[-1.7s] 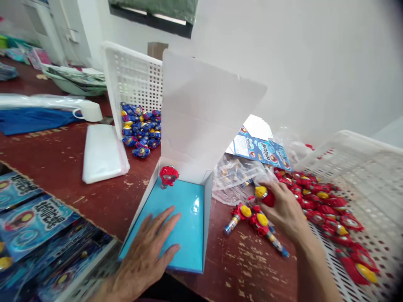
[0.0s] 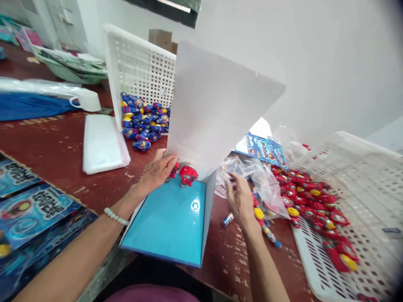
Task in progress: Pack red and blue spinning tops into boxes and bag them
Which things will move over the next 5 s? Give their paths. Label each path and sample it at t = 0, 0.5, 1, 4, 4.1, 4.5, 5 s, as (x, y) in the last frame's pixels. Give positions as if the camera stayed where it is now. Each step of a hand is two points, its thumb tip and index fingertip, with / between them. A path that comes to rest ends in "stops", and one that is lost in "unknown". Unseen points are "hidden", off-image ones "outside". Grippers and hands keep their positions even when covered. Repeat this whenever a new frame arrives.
red spinning top with handle: (235, 202) (228, 197) (219, 192) hidden (205, 179) stops
red spinning top with handle: (259, 216) hidden hidden hidden (301, 277) (282, 234) (209, 197)

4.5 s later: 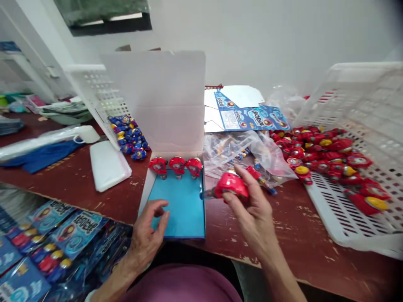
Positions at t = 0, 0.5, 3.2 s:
red spinning top with handle: (230, 186) (177, 177) hidden
left hand: (167, 213)/(167, 205) (162, 214)/(159, 202) (280, 283)/(294, 253)
right hand: (224, 191)/(233, 167) (170, 186)/(170, 165) (326, 258)/(321, 251)

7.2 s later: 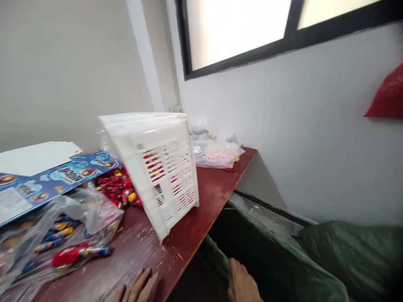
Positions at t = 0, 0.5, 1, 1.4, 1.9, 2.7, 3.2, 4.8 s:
red spinning top with handle: (68, 256) (68, 256) (68, 256) (73, 250) (61, 260) hidden hidden hidden

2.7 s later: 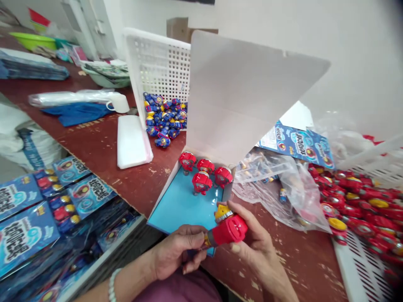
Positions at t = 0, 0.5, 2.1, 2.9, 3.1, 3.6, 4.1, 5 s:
red spinning top with handle: (227, 230) (205, 203) (198, 185) stops
red spinning top launcher: hidden hidden (300, 224) (248, 220) (252, 229) (254, 235) (259, 225) (266, 244)
blue and yellow tube handle: hidden hidden hidden (279, 207) (269, 231) (259, 241) (263, 239) (281, 251)
left hand: (206, 231)/(206, 245) (181, 239)/(186, 227) (234, 244)/(248, 223) (236, 217)/(228, 208) (237, 224)/(232, 217) (245, 245)/(241, 235) (252, 236)/(243, 227) (253, 247)/(252, 238)
right hand: (231, 240)/(230, 202) (199, 209)/(205, 186) (284, 238)/(278, 217) (281, 207)/(271, 199) (259, 240)/(252, 228) (252, 242)/(242, 241) (261, 235)/(250, 240) (342, 209)/(337, 208)

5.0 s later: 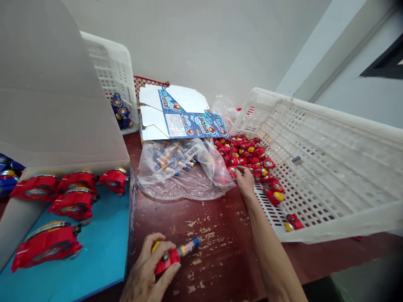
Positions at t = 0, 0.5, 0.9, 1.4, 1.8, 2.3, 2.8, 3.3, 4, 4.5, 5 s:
red spinning top launcher: (166, 259) (164, 249) stops
red spinning top launcher: hidden (256, 171) (165, 238) (145, 244) (144, 241) (140, 244) (147, 222) (150, 218) (163, 221) (162, 217) (162, 217)
red spinning top launcher: hidden hidden hidden hidden hidden hidden hidden hidden hidden (225, 174) (159, 228)
blue and yellow tube handle: (190, 247) (184, 234) stops
blue and yellow tube handle: hidden hidden hidden hidden (185, 238) (176, 241) (182, 226) (182, 223) (184, 214) stops
left hand: (174, 258)/(173, 247) (164, 252)/(174, 227) (174, 228)/(169, 213) (151, 228)/(149, 225) (148, 224)/(146, 223) (154, 237)/(150, 229) (158, 215)/(153, 210) (161, 213)/(154, 208) (176, 218)/(167, 211) (182, 222)/(172, 198) (167, 223)/(166, 216)
right hand: (233, 168)/(232, 168) (243, 168)/(259, 166) (172, 217)/(172, 191) (187, 173)/(188, 170) (186, 249)/(176, 239) (178, 242)/(173, 237) (181, 232)/(176, 219) (185, 226)/(184, 228) (235, 165)/(235, 157) (226, 175)/(228, 167) (176, 173)/(175, 169)

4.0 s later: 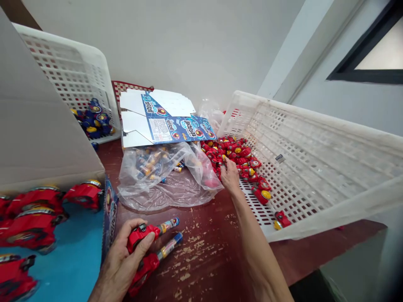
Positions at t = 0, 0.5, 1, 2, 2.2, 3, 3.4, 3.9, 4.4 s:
red spinning top launcher: hidden (210, 178) (134, 246) (110, 268) (116, 272) (111, 275) (115, 272) stops
blue and yellow tube handle: hidden hidden hidden (161, 251) (161, 258) (154, 269) (160, 262) (158, 262) (154, 264)
left hand: (156, 231)/(148, 225) (163, 236)/(152, 210) (143, 240)/(144, 230) (124, 250)/(120, 248) (134, 261)/(129, 256) (128, 270)/(127, 260) (134, 267)/(130, 257) (133, 269)/(133, 250) (134, 278)/(133, 256)
right hand: (221, 167)/(221, 159) (210, 179)/(213, 171) (161, 180)/(160, 176) (160, 256)/(155, 248) (155, 261)/(156, 268) (157, 270)/(153, 269) (157, 261)/(153, 256) (154, 262)/(154, 272) (151, 262)/(148, 270)

